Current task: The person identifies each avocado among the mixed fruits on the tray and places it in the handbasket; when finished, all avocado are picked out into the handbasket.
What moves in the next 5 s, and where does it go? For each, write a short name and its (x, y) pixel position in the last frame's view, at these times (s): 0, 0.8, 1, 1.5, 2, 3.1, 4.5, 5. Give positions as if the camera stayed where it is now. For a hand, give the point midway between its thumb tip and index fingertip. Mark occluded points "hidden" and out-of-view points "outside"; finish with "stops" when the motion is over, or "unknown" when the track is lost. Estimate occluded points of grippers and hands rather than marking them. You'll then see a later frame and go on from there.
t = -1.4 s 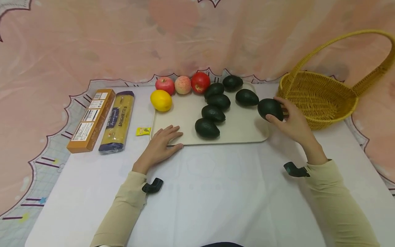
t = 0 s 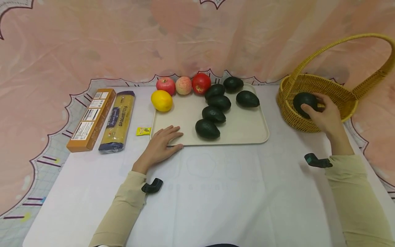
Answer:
dark green avocado: (305, 104) (299, 106) (299, 107) (299, 111) stops
dark green avocado: (207, 129) (207, 129) (207, 129) (207, 129) (207, 129) (207, 129) (207, 128) (225, 116)
right hand: (303, 98) (295, 104) (293, 105) (295, 101) (290, 101) (220, 122) (203, 127) (220, 115)

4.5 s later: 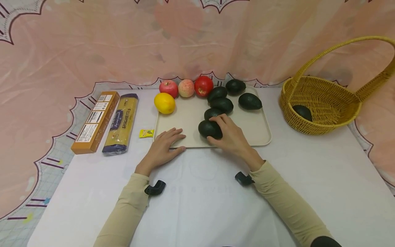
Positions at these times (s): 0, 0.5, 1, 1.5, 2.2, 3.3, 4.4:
dark green avocado: (210, 130) (227, 118) (256, 102) (275, 95) (299, 93) (319, 103) (319, 109)
right hand: (205, 129) (222, 117) (252, 100) (272, 94) (298, 92) (320, 100) (319, 104)

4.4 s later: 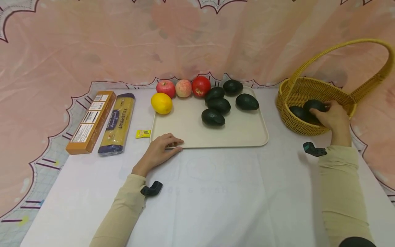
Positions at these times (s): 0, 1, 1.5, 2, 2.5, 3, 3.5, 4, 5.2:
dark green avocado: (247, 102) (247, 102) (247, 102) (247, 102) (247, 102) (247, 102) (246, 103) (252, 103) (280, 103)
right hand: (315, 105) (314, 103) (305, 103) (287, 103) (265, 102) (247, 96) (241, 101) (246, 101) (276, 100)

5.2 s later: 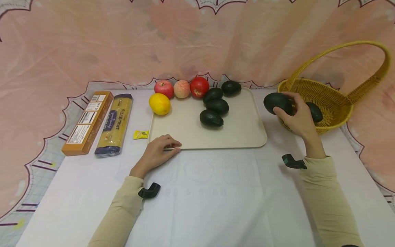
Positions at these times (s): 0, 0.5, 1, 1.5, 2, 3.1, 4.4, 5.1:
dark green avocado: (278, 104) (303, 99) (322, 100) (330, 103) (330, 103) (325, 110) hidden (327, 112)
right hand: (274, 101) (301, 98) (320, 97) (327, 98) (326, 97) (321, 104) (313, 98) (275, 101)

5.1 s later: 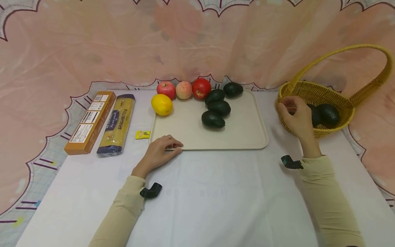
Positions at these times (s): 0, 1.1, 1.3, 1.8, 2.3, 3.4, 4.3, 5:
dark green avocado: (213, 119) (213, 119) (212, 120) (210, 124) (222, 116) (290, 101) (315, 115) (321, 121)
right hand: (277, 103) (213, 119) (208, 119) (206, 123) (218, 114) (289, 100) (317, 112) (316, 120)

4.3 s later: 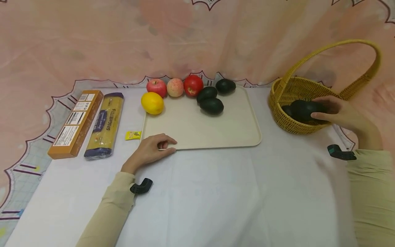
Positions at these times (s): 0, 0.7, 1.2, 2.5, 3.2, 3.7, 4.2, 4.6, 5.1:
dark green avocado: (308, 112) (313, 117) (312, 118) hidden (313, 120) stops
right hand: (309, 108) (309, 116) (306, 117) (269, 109) (231, 105) (219, 103) (212, 102) (207, 106) (216, 101)

